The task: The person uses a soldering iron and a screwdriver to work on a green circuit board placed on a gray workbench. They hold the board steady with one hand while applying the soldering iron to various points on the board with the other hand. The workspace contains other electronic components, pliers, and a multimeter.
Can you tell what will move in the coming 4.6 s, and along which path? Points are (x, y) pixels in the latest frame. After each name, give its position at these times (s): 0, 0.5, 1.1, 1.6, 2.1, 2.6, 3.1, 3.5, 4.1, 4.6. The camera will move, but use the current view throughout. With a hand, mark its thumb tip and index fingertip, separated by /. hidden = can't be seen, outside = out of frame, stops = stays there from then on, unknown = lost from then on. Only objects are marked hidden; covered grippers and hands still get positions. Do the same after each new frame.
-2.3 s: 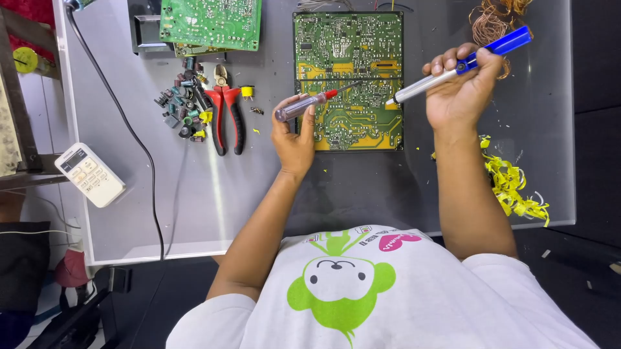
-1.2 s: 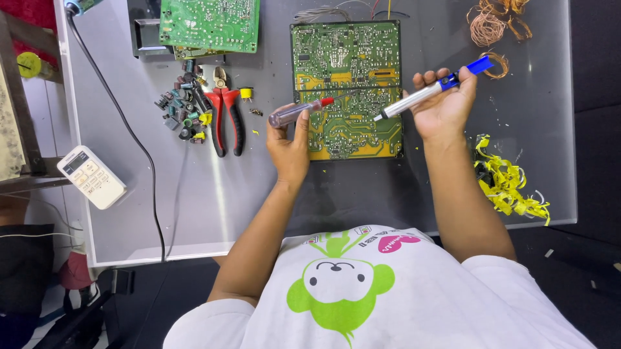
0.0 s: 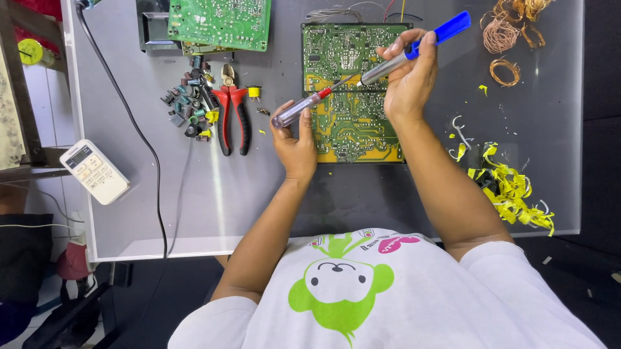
blue and silver desoldering pump: (408, 55) (377, 46) (427, 62) (440, 54) (401, 52) (393, 53) (381, 43) (428, 70) (452, 77) (409, 59)
right hand: (432, 37)/(407, 39) (362, 41)/(366, 32) (485, 46)/(431, 52) (480, 30)/(449, 42) (416, 34)/(400, 39) (402, 38)/(389, 43) (368, 37)/(368, 30) (458, 50)/(434, 52) (505, 54)/(468, 68) (422, 41)/(415, 44)

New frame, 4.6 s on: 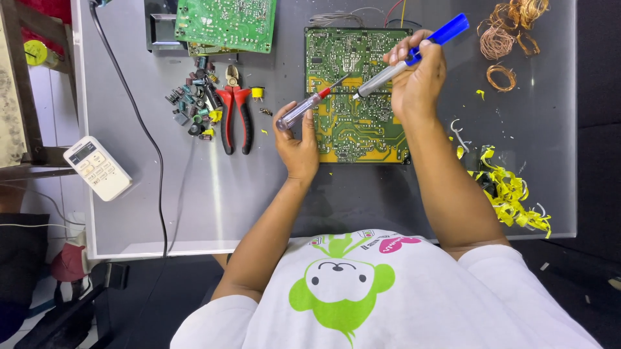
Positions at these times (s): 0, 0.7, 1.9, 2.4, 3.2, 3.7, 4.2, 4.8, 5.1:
blue and silver desoldering pump: (408, 61) (385, 52) (386, 52) (418, 55) (430, 61) (395, 54) (380, 48) (370, 48) (353, 52)
right hand: (420, 44)/(413, 46) (394, 38)/(387, 36) (383, 39)/(391, 18) (404, 56)/(413, 37) (451, 40)/(421, 55) (401, 33)/(389, 40) (370, 39)/(369, 40) (360, 45)/(354, 42) (344, 55)/(337, 46)

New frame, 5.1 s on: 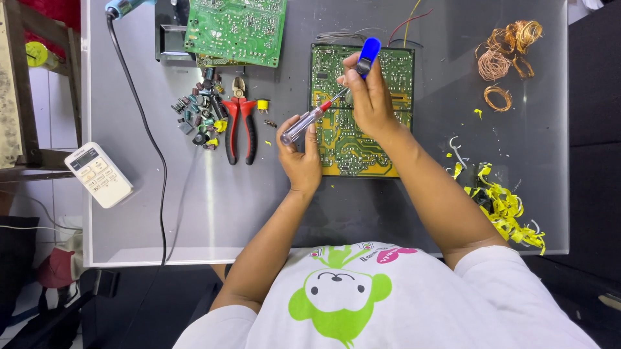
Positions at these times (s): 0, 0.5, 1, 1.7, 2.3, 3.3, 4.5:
blue and silver desoldering pump: (361, 70) (414, 64) (493, 94) (451, 84) (434, 81) (440, 87) (436, 84)
right hand: (352, 72)/(345, 63) (426, 49)/(412, 48) (554, 77)/(498, 90) (471, 70)/(452, 72) (447, 66)/(430, 70) (457, 74)/(440, 70) (450, 70)/(433, 70)

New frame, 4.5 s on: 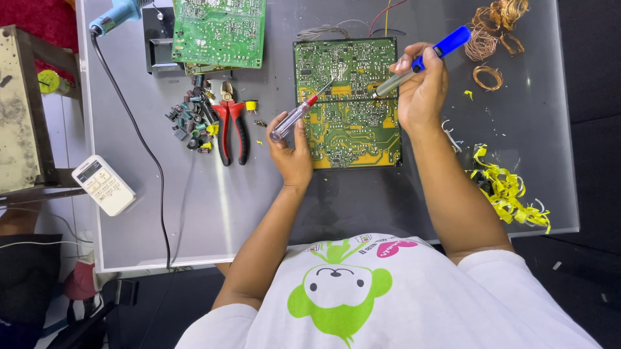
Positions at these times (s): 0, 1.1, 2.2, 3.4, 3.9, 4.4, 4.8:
blue and silver desoldering pump: (415, 67) (396, 61) (446, 67) (413, 72) (404, 75) stops
right hand: (428, 51)/(411, 53) (389, 56)/(386, 47) (451, 53)/(452, 39) (424, 57)/(411, 59) (410, 60)/(398, 62) stops

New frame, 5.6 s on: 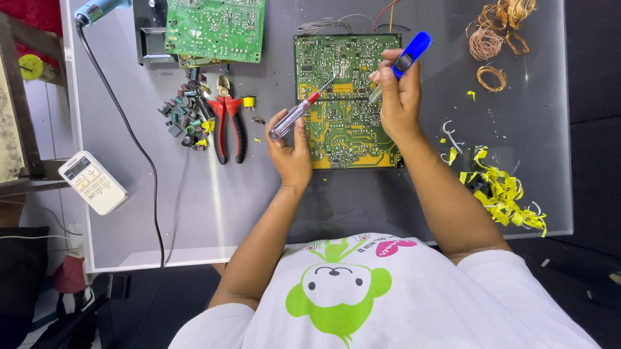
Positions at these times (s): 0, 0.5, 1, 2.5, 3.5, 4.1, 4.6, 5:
blue and silver desoldering pump: (396, 72) (436, 81) (441, 78) (411, 68) (427, 78) (410, 76) (404, 72) (425, 98)
right hand: (386, 70)/(386, 56) (502, 70)/(434, 78) (451, 62)/(443, 55) (406, 62)/(404, 54) (439, 63)/(428, 67) (419, 62)/(407, 66) (397, 66)/(397, 56) (423, 91)/(420, 85)

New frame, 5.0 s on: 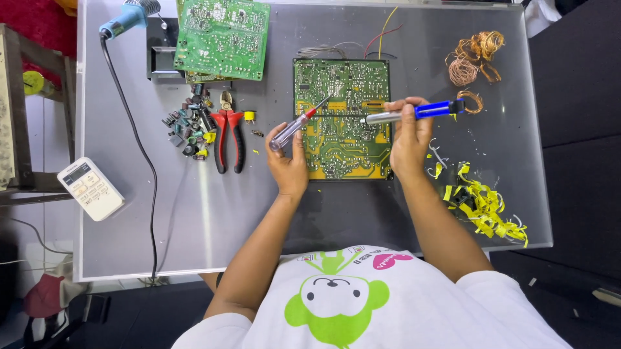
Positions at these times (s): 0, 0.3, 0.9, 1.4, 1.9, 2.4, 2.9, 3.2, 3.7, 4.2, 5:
blue and silver desoldering pump: (411, 113) (435, 104) (420, 101) (403, 109) (403, 102) (421, 101) (393, 98) (384, 97) (373, 95) (383, 90) (409, 97)
right hand: (409, 107)/(406, 102) (440, 95)/(440, 88) (419, 94)/(419, 86) (427, 107)/(391, 109) (417, 91)/(395, 96) (436, 90)/(417, 86) (409, 85)/(387, 87) (400, 82)/(378, 86) (380, 85)/(359, 88) (382, 82)/(380, 72) (462, 83)/(406, 95)

